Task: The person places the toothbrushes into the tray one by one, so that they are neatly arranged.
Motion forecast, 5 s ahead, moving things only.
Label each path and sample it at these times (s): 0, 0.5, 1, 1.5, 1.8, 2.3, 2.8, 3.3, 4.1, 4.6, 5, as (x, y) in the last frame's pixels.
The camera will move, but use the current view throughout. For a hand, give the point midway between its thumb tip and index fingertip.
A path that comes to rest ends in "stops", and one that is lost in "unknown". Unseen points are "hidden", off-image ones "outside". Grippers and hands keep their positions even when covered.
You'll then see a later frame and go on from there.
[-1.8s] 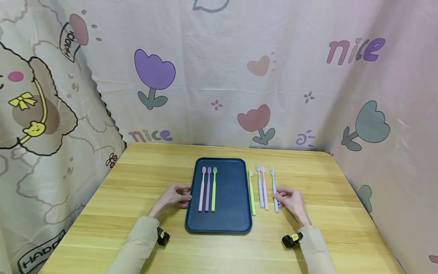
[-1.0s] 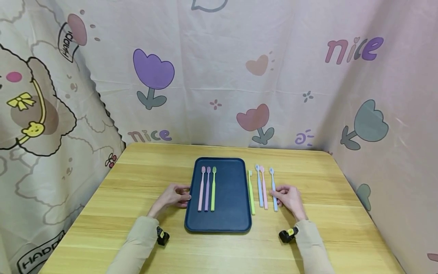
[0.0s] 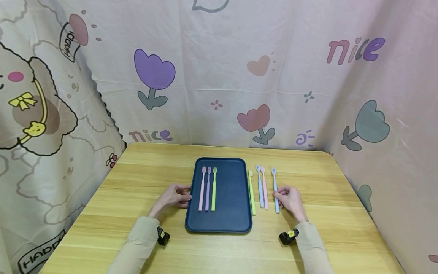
light blue toothbrush: (276, 190) (276, 190) (274, 188) (265, 185) (257, 185) (245, 185) (236, 186) (232, 186) (224, 187) stops
right hand: (272, 195) (272, 195) (269, 193) (260, 191) (252, 191) (240, 191) (231, 191) (226, 192) (219, 192) stops

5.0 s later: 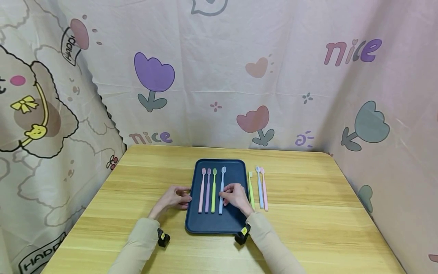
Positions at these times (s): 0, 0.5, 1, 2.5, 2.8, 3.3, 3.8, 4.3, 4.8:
right hand: (216, 195) (215, 194) (217, 194) (216, 197) (216, 196) (215, 196) (215, 197) (223, 193) (255, 186)

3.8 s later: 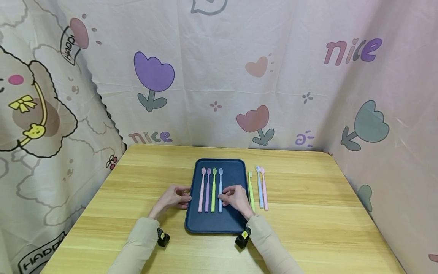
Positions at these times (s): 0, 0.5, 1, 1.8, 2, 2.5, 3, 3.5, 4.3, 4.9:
right hand: (215, 196) (223, 192) (255, 186) (263, 188) (263, 189) (262, 192) (261, 194) (263, 194) (262, 193) (256, 191)

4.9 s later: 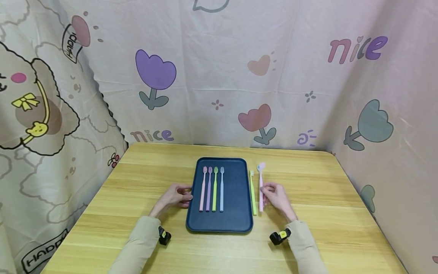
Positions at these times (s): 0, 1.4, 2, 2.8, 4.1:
pink toothbrush: (261, 186) (233, 188) (231, 189) stops
right hand: (258, 190) (229, 192) (226, 192) stops

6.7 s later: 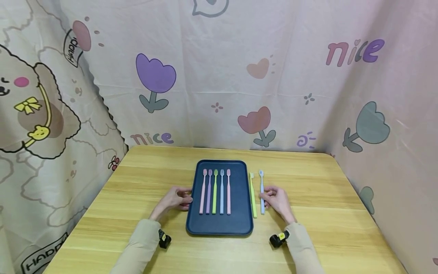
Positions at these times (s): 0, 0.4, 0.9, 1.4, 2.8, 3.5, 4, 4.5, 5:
light blue toothbrush: (262, 193) (262, 193) (263, 192) (263, 191) (248, 190) (241, 189) (239, 190) stops
right hand: (258, 194) (258, 195) (259, 196) (260, 196) (243, 194) (237, 194) (234, 194) stops

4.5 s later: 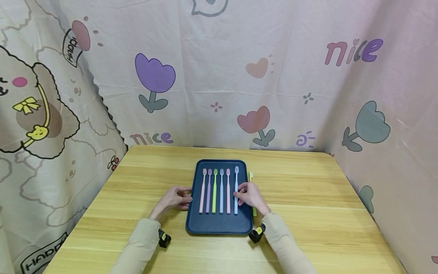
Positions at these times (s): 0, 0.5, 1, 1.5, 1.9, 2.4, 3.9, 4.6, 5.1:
right hand: (231, 194) (231, 194) (231, 194) (232, 196) (231, 196) (231, 196) (247, 193) (250, 197) (249, 199)

